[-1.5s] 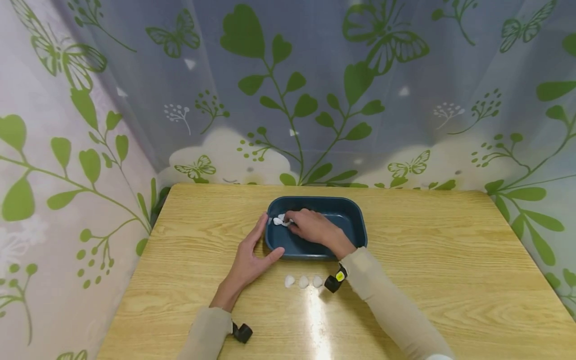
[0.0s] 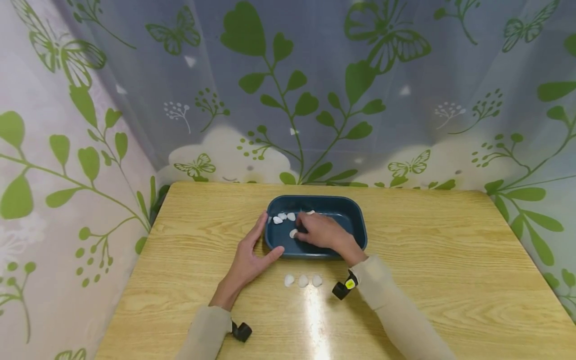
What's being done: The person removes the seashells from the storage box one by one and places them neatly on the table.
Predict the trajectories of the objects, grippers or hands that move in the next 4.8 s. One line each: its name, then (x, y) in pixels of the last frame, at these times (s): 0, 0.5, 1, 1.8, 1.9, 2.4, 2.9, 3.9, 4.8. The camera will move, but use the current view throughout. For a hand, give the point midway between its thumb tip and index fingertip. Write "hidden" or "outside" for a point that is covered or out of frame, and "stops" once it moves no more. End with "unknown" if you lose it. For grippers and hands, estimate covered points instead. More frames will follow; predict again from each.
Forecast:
white seashell: (293, 233) (295, 234) (302, 237) (310, 235) (312, 235) (316, 240) (323, 261) (328, 281) (330, 281)
right hand: (296, 229) (297, 231) (302, 235) (309, 232) (311, 232) (316, 238) (321, 258) (327, 277) (328, 276)

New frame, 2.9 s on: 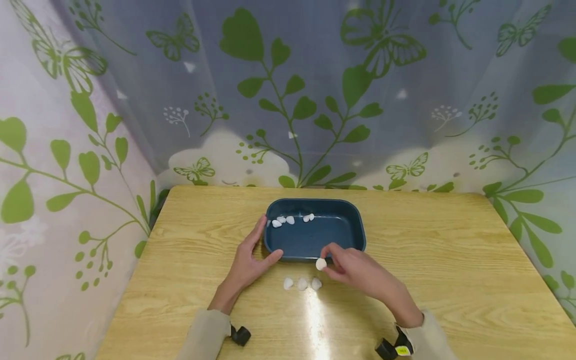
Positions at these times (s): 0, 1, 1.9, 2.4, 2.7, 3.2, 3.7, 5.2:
white seashell: (321, 264) (327, 283) stops
right hand: (320, 260) (326, 279) (328, 279) (323, 273) (322, 259) (317, 242) (307, 232) (297, 225)

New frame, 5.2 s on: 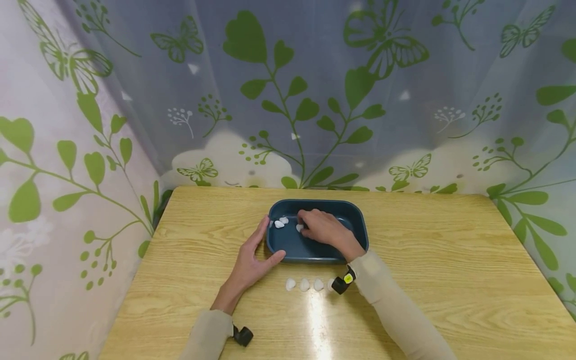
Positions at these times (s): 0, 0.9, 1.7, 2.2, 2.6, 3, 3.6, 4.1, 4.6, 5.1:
white seashell: (300, 227) (304, 237) (306, 239) (306, 240) (304, 248) (297, 268) (291, 297) (290, 302) stops
right hand: (299, 226) (304, 235) (307, 236) (307, 238) (303, 245) (298, 265) (293, 291) (294, 295) (292, 293) (296, 262)

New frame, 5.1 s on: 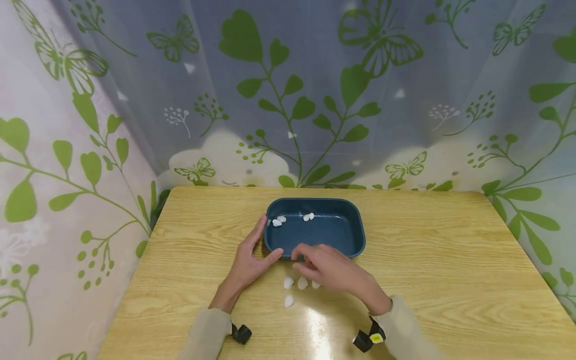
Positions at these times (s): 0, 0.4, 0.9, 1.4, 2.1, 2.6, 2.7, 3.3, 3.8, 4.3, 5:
white seashell: (281, 218) (281, 218) (281, 218) (281, 218) (281, 220) (284, 228) (284, 228) (287, 231) (290, 236) (300, 237) (313, 242)
right hand: (293, 260) (294, 239) (290, 227) (288, 220) (284, 220) (285, 224) (285, 225) (288, 228) (291, 234) (299, 235) (313, 241)

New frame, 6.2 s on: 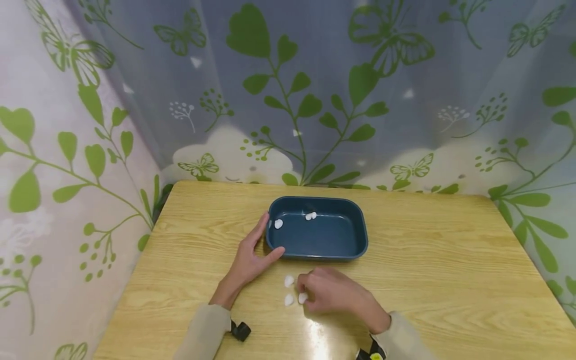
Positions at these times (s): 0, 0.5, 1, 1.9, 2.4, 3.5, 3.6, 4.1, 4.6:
white seashell: (278, 224) (278, 224) (278, 224) (278, 224) (278, 224) (280, 225) (281, 225) (284, 230) (288, 236)
right hand: (307, 293) (308, 294) (303, 282) (299, 234) (288, 224) (279, 225) (279, 225) (282, 229) (286, 233)

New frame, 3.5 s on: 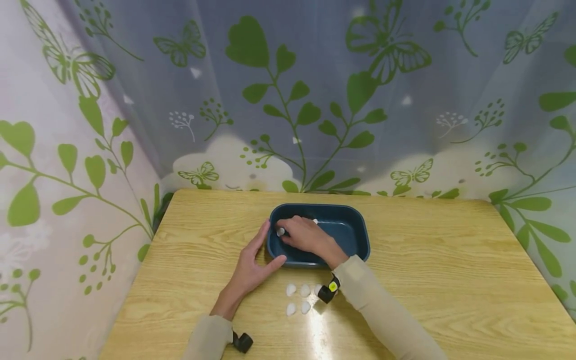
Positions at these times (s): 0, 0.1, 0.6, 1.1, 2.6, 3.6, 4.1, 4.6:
white seashell: (281, 232) (282, 232) (285, 237) (289, 243) (295, 245) (295, 248) (303, 248) (312, 254)
right hand: (279, 232) (279, 232) (283, 236) (287, 240) (296, 242) (296, 243) (303, 245) (313, 251)

